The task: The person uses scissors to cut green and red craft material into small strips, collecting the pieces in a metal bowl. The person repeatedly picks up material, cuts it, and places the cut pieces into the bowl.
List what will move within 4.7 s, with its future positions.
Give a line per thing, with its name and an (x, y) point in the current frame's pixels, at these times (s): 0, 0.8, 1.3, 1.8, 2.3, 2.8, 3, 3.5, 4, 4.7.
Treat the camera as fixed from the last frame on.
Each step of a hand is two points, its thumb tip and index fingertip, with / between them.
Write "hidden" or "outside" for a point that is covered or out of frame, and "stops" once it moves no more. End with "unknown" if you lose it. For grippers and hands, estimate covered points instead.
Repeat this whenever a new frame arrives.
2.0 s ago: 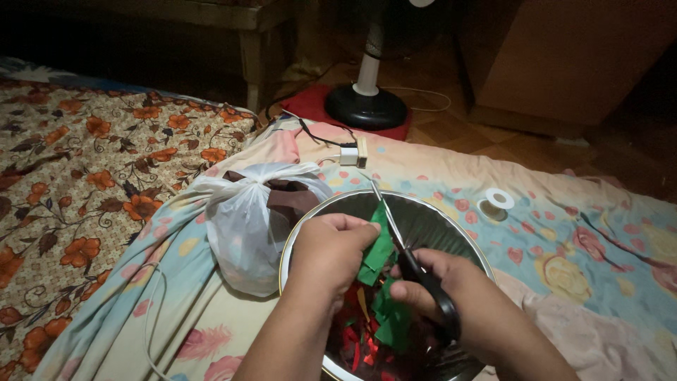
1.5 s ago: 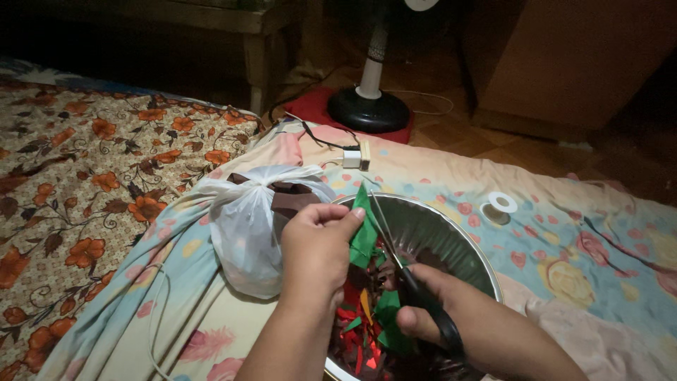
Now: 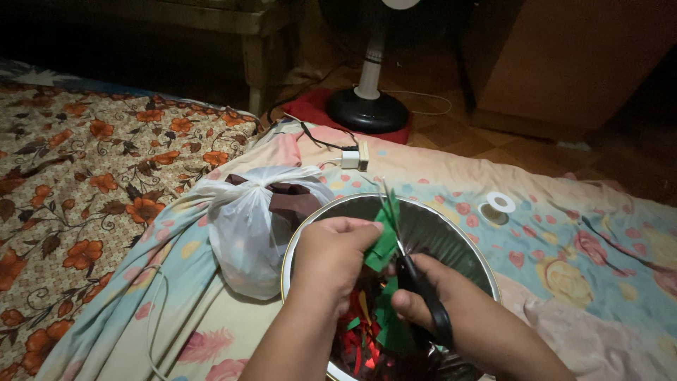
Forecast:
green craft material piece: (383, 238) (365, 221) (369, 226) (366, 220) (388, 243) (369, 223) (363, 217) (367, 226) (370, 231) (381, 240)
left hand: (378, 226)/(379, 232) (358, 210)/(361, 213) (365, 212)/(355, 217) (358, 209)/(352, 213) (381, 231)/(376, 230) (360, 214)/(357, 215) (355, 208)/(351, 207) (361, 211)/(356, 212) (364, 213)/(360, 213) (379, 225)/(364, 223)
right hand: (393, 298)/(385, 276) (392, 312)/(386, 272) (390, 307)/(381, 285) (385, 301)/(388, 287) (396, 293)/(385, 279) (390, 300)/(383, 271) (391, 313)/(374, 284) (381, 303)/(380, 283) (386, 310)/(385, 284) (391, 290)/(393, 279)

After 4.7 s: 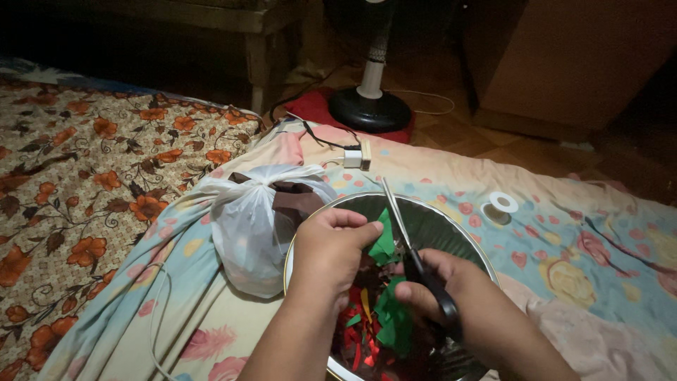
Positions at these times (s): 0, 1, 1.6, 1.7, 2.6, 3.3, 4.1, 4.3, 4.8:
black-handled scissors: (414, 262) (454, 222) (401, 268) (401, 268) (402, 271) (403, 264) (401, 271) stops
green craft material piece: (383, 238) (411, 235) (366, 204) (365, 204) (373, 221) (379, 232) (369, 225) (367, 219) (378, 231)
left hand: (381, 224)/(366, 222) (401, 235)/(398, 239) (359, 205)/(360, 209) (358, 205)/(359, 210) (369, 219)/(372, 225) (373, 223)/(376, 230) (365, 213)/(362, 213) (361, 209)/(354, 211) (373, 222)/(368, 219)
right hand: (393, 288)/(394, 277) (410, 264)/(435, 223) (387, 309)/(377, 267) (395, 312)/(383, 271) (382, 307)/(380, 275) (383, 298)/(389, 281) (381, 304)/(379, 282) (388, 303)/(389, 286) (389, 302)/(383, 281)

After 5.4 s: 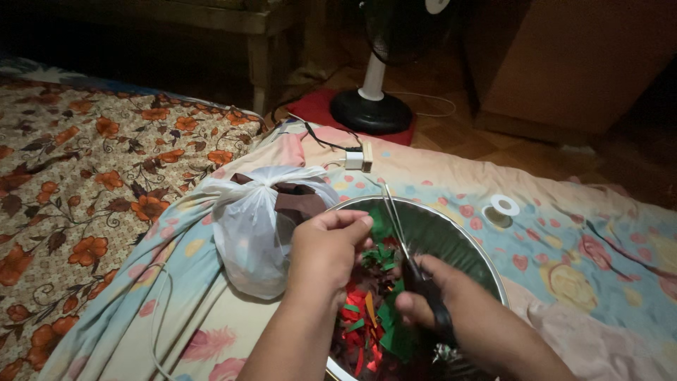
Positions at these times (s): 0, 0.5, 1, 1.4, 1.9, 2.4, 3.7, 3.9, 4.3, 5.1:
black-handled scissors: (411, 269) (411, 274) (406, 275) (408, 276) (449, 239) (459, 240) (443, 272) (437, 279) (429, 253) (405, 266)
long green craft material strip: (395, 325) (395, 325) (395, 325) (395, 325) (395, 325) (422, 293) (421, 284) (417, 266) (412, 249) (379, 222)
left hand: (370, 220)/(368, 217) (362, 217)/(355, 211) (365, 220)/(351, 214) (363, 219)/(348, 211) (378, 261)/(384, 258) (409, 352)/(405, 340) (382, 264)/(382, 245) (377, 258)/(383, 244) (378, 255)/(377, 227) (367, 236)/(366, 219)
right hand: (392, 298)/(394, 277) (401, 310)/(389, 276) (395, 316)/(394, 298) (398, 318)/(401, 301) (432, 263)/(429, 257) (437, 264)/(442, 259) (401, 290)/(422, 269) (398, 298)/(416, 279) (395, 264)/(403, 255) (380, 290)/(383, 273)

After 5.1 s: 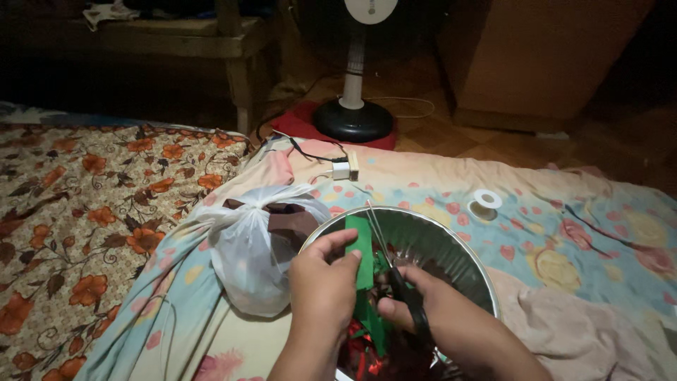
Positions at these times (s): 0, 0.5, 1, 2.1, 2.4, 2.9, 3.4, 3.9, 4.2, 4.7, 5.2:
black-handled scissors: (397, 277) (391, 282) (390, 281) (401, 288) (407, 287) (401, 290) (403, 290) (402, 292) (398, 289) (403, 290) (394, 290)
left hand: (358, 253)/(355, 236) (359, 254)/(355, 236) (357, 255)/(353, 236) (358, 257)/(349, 241) (353, 247)/(347, 238) (356, 245)/(347, 243) (352, 247)/(348, 246) (349, 245)/(336, 236) (351, 245)/(337, 236) (346, 244)/(338, 239) (352, 246)/(338, 238)
right hand: (375, 304)/(377, 285) (372, 312)/(368, 288) (372, 313)/(382, 311) (389, 327)/(391, 305) (391, 326)/(398, 284) (392, 329)/(387, 301) (394, 331)/(399, 315) (387, 334)/(384, 306) (382, 323)/(382, 305) (392, 333)/(394, 305) (379, 324)/(377, 314)

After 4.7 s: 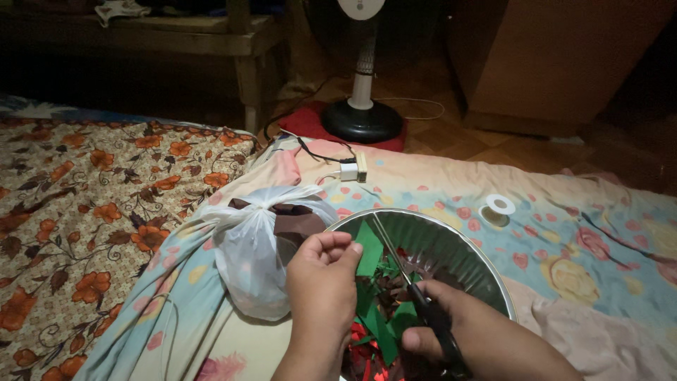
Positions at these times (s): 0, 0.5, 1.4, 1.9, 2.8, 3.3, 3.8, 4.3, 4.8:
black-handled scissors: (416, 294) (408, 294) (408, 299) (411, 293) (409, 293) (433, 251) (434, 250) (447, 245) (412, 280)
long green craft material strip: (368, 250) (372, 251) (370, 246) (368, 245) (367, 249) (399, 267) (401, 274) (406, 263) (370, 234)
left hand: (357, 244)/(349, 239) (364, 247)/(349, 238) (360, 241)/(346, 233) (358, 241)/(344, 234) (357, 239)/(345, 234) (393, 265)/(385, 254) (395, 263)/(388, 249) (398, 267)/(396, 272) (365, 239)/(368, 245)
right hand: (405, 340)/(405, 310) (391, 329)/(388, 319) (400, 347)/(404, 304) (395, 330)/(399, 310) (396, 333)/(406, 319) (402, 287)/(413, 258) (406, 291)/(410, 257) (417, 281)/(433, 252) (392, 334)/(401, 284)

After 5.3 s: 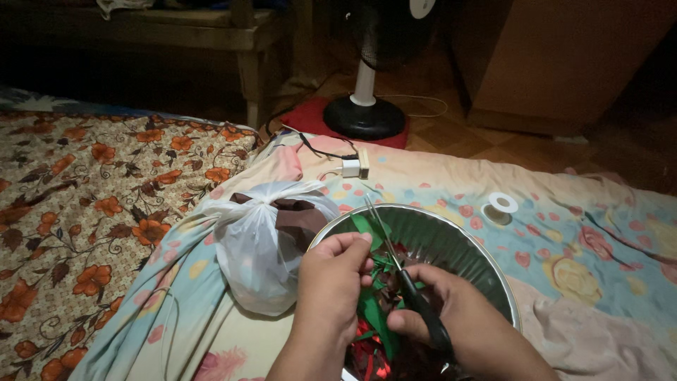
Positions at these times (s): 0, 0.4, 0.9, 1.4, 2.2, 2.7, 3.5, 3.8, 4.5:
black-handled scissors: (404, 279) (414, 284) (407, 282) (406, 288) (407, 289) (407, 285) (440, 260) (438, 260) (421, 285)
small green craft material piece: (400, 317) (400, 317) (400, 317) (400, 317) (400, 317) (400, 317) (400, 317) (404, 304) (374, 229)
left hand: (367, 235)/(370, 242) (363, 231)/(367, 236) (369, 232)/(371, 238) (368, 235)/(364, 232) (371, 239)/(366, 236) (373, 241)/(364, 234) (375, 317)/(379, 305) (379, 301)/(382, 289) (369, 237)/(377, 251)
right hand: (389, 320)/(381, 286) (387, 327)/(393, 277) (391, 327)/(393, 297) (391, 339)/(387, 292) (386, 330)/(387, 297) (391, 331)/(397, 299) (412, 282)/(425, 273) (407, 283)/(420, 275) (388, 318)/(393, 281)

